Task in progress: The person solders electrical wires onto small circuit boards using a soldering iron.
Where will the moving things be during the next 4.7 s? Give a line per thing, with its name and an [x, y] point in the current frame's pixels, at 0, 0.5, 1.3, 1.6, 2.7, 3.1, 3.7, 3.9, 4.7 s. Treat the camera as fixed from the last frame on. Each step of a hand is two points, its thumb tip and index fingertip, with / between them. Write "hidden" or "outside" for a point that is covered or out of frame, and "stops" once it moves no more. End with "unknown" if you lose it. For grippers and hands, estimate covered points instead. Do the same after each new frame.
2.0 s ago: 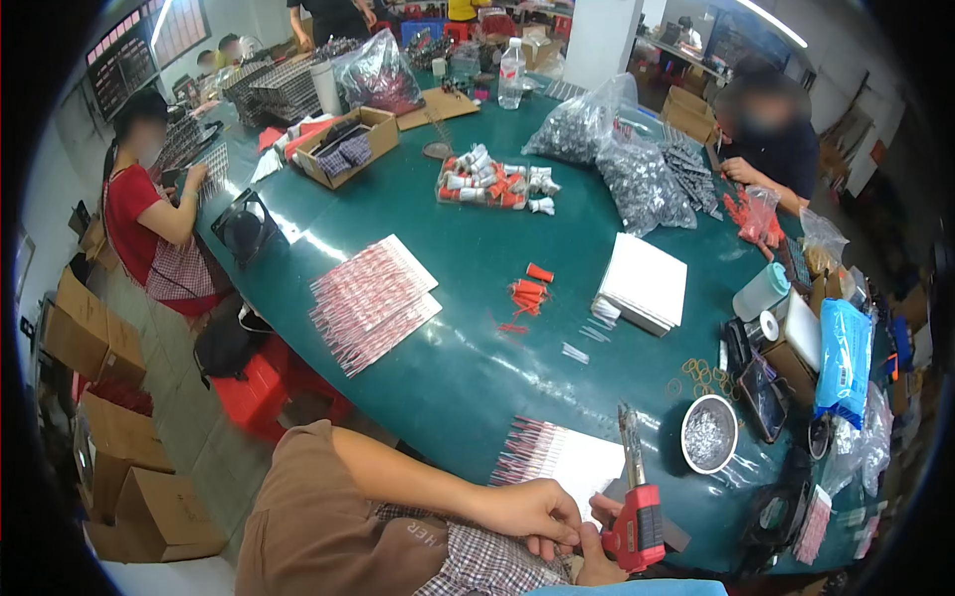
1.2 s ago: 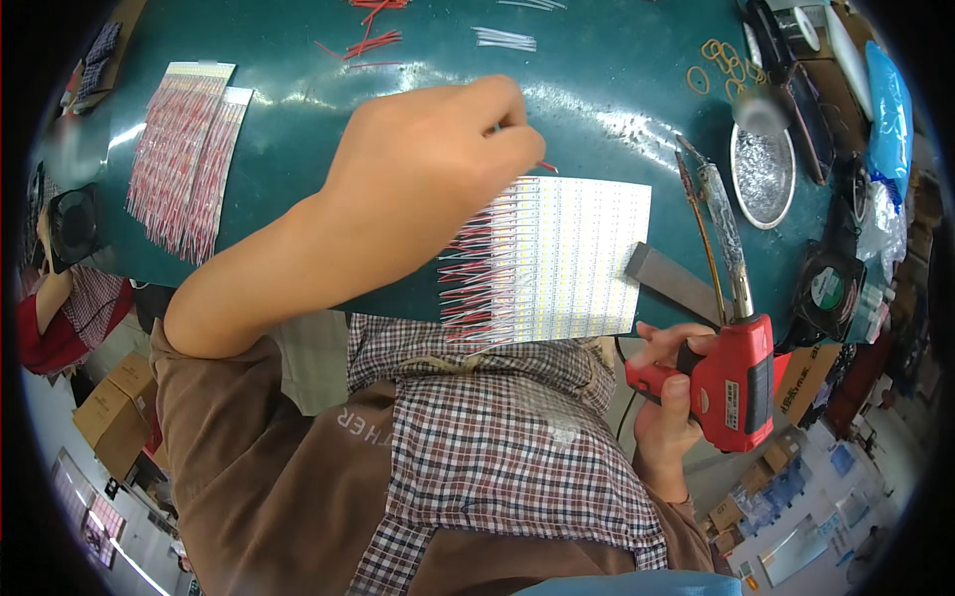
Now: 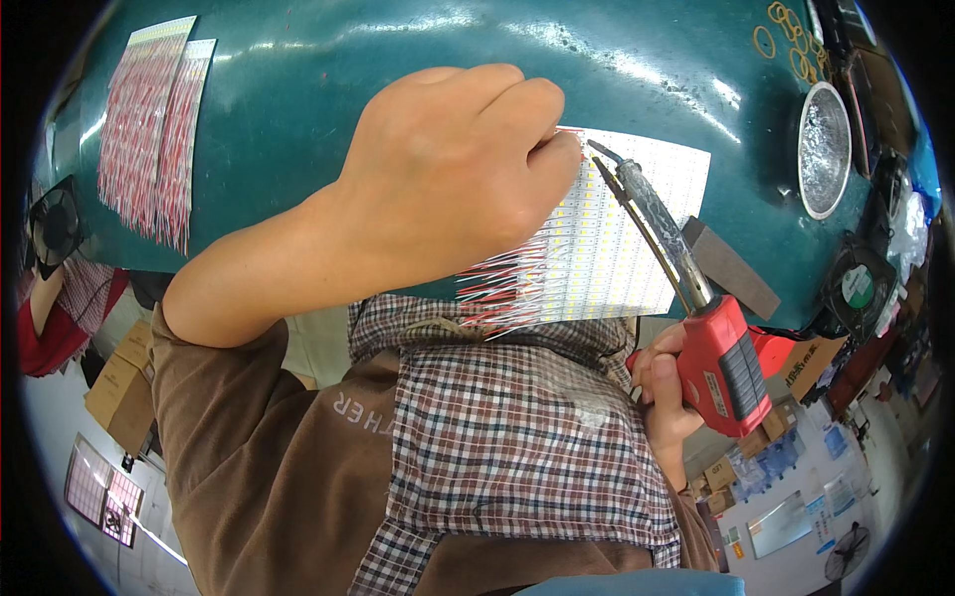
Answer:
red soldering gun: [721, 352] [719, 348] [840, 324] [795, 396] [716, 360] [717, 358] [726, 369] stops
left hand: [528, 165]/[559, 139] [526, 164]/[557, 138] [524, 158]/[562, 130] [528, 160]/[569, 130] [533, 176]/[570, 151] [529, 175]/[565, 150] [534, 178]/[566, 149] [525, 180]/[560, 156] [526, 182]/[561, 158]
right hand: [658, 352]/[660, 339] [655, 348]/[656, 348] [805, 331]/[816, 316] [746, 378]/[764, 339] [652, 363]/[660, 354] [651, 359]/[657, 354] [657, 370]/[668, 350] [656, 369]/[668, 349] [658, 368]/[663, 367]

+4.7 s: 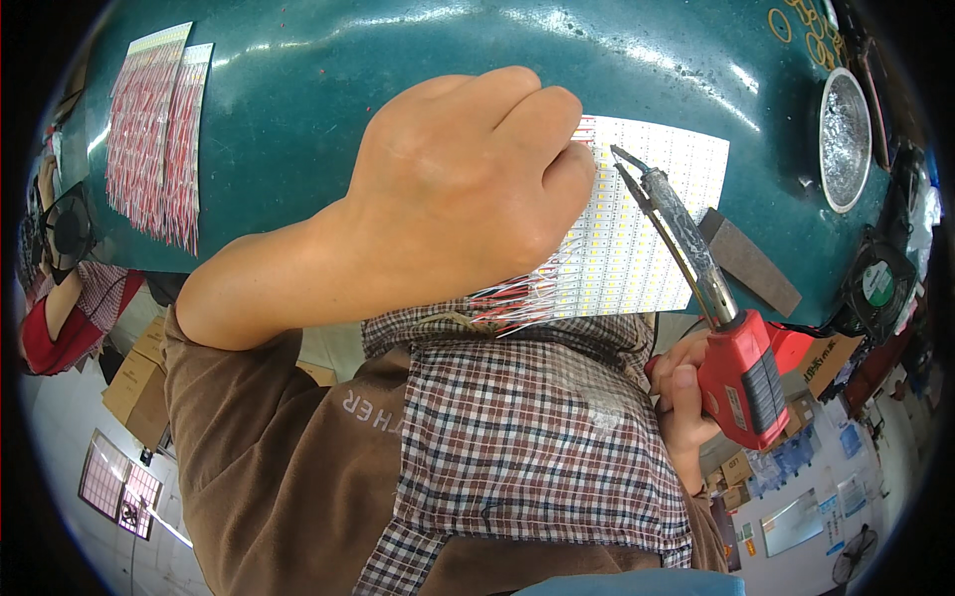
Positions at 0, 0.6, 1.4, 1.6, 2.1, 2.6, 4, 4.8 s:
red soldering gun: [740, 367] [736, 373] [734, 369] [734, 370] [729, 371] [731, 375] [723, 375] [728, 381]
left hand: [532, 174]/[567, 148] [534, 185]/[579, 159] [529, 188]/[567, 158] [526, 186]/[565, 156] [525, 203]/[572, 169] unknown
right hand: [673, 364]/[677, 363] [670, 374]/[678, 353] [670, 367]/[674, 366] [670, 371]/[673, 361] [663, 376]/[669, 362] [667, 371]/[667, 372] [655, 378]/[656, 366] [664, 380]/[665, 376]

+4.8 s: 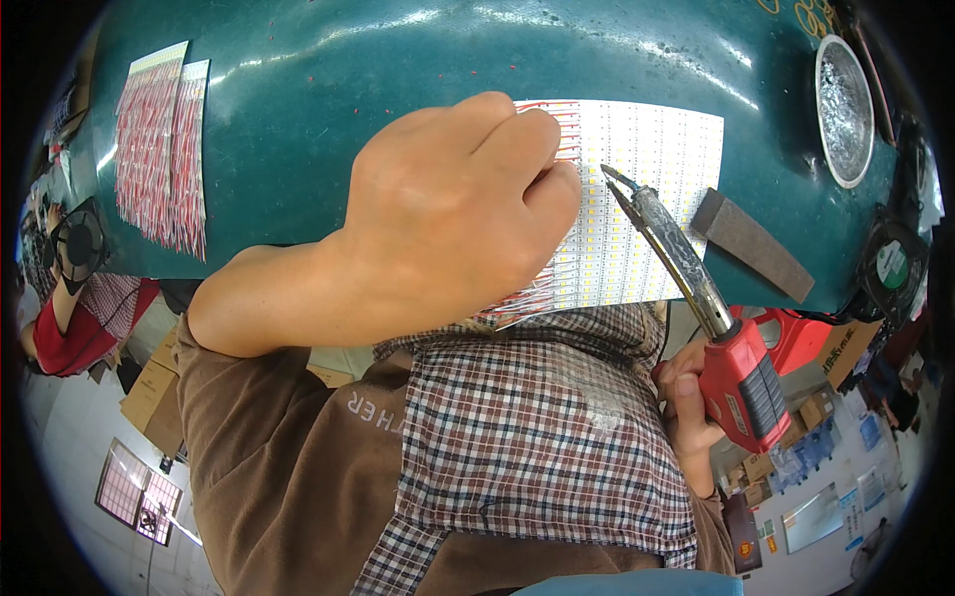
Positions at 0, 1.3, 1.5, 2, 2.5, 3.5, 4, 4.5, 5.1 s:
left hand: [518, 184]/[559, 163] [515, 197]/[559, 172] [520, 196]/[566, 171] [507, 204]/[563, 181] [512, 199]/[565, 181] [517, 204]/[566, 187] [521, 201]/[567, 189] [524, 202]/[566, 185] outside

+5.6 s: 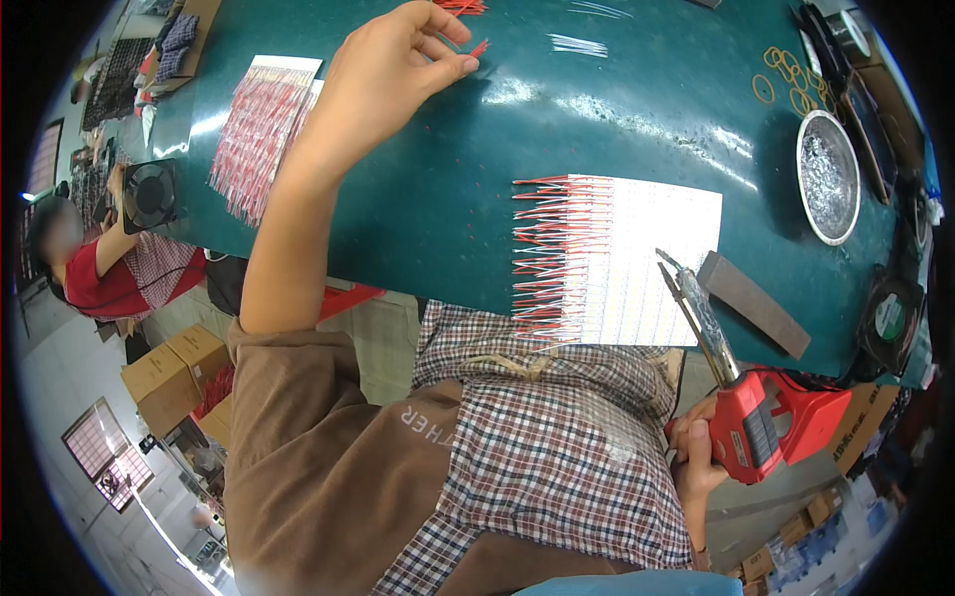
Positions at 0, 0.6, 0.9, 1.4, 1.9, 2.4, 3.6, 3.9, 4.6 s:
red soldering gun: [743, 417] [759, 416] [763, 392] [736, 390] [751, 425] [732, 414] stops
bunch of short red wires: [476, 52] [482, 62] [645, 334] [643, 348] [603, 248] [606, 250] [609, 262] [607, 263] hidden
left hand: [473, 55]/[466, 51] [473, 77]/[492, 69] [631, 336]/[630, 346] [634, 355]/[633, 360] [561, 256]/[592, 246] [560, 260]/[598, 247] [563, 268]/[599, 253] stops
right hand: [693, 420]/[699, 419] [708, 414]/[703, 413] [696, 394]/[712, 367] [667, 402]/[684, 350] [691, 431]/[713, 395] [677, 422]/[682, 410] [678, 428]/[686, 411] [675, 427]/[682, 416] [676, 425]/[684, 420]

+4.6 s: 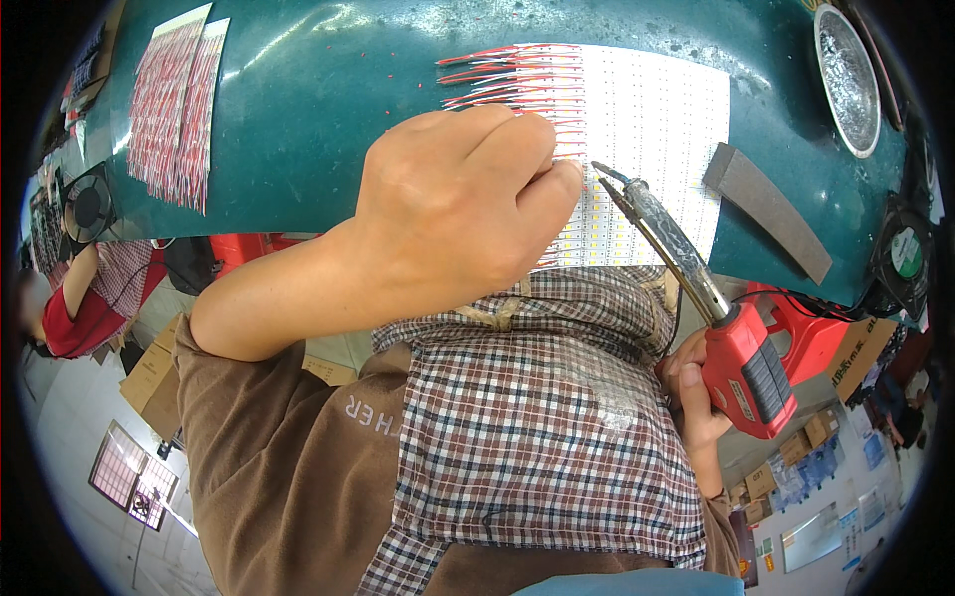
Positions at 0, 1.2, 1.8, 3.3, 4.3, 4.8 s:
red soldering gun: [745, 358] [804, 250] [805, 242] [739, 359] [753, 365] [747, 365]
bunch of short red wires: hidden [651, 234] [655, 236] [580, 174] stops
left hand: [521, 183]/[570, 160] [636, 255]/[628, 237] [643, 255]/[635, 240] [532, 181]/[569, 164] [530, 175]/[571, 160] [533, 186]/[576, 168]
right hand: [681, 366]/[689, 359] [657, 255]/[730, 202] [670, 254]/[735, 200] [672, 369]/[680, 351] [686, 377]/[694, 351] [683, 373]/[683, 357]

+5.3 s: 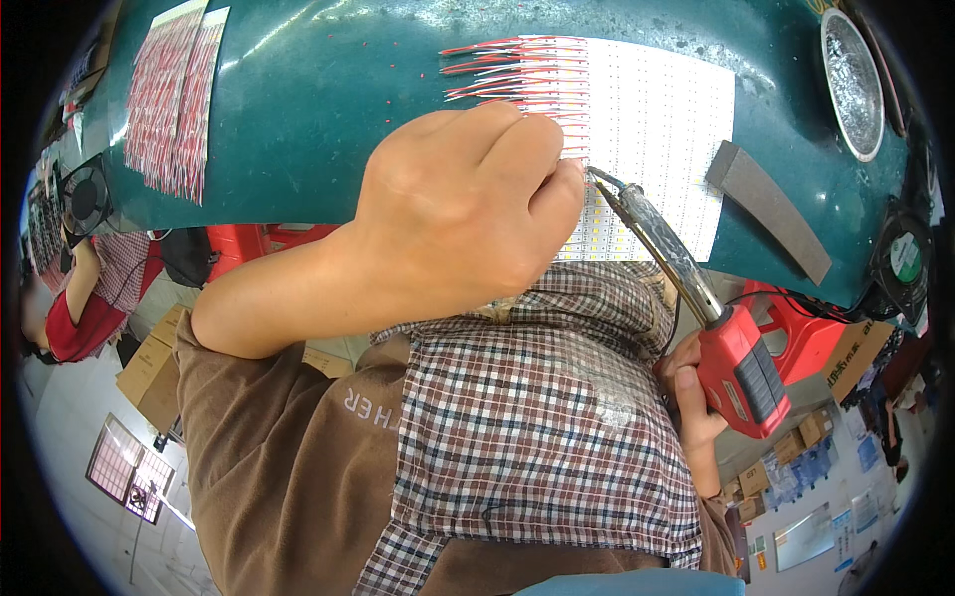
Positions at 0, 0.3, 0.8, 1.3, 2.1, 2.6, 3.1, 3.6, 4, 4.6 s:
bunch of short red wires: hidden hidden hidden hidden hidden hidden hidden hidden [597, 220] [581, 208]
left hand: [529, 184]/[571, 160] [530, 190]/[568, 164] [522, 186]/[566, 162] [517, 196]/[573, 175] [522, 197]/[569, 175] [522, 200]/[572, 181] [528, 197]/[567, 183] [527, 198]/[572, 183] [530, 206]/[589, 189] [517, 213]/[559, 200]

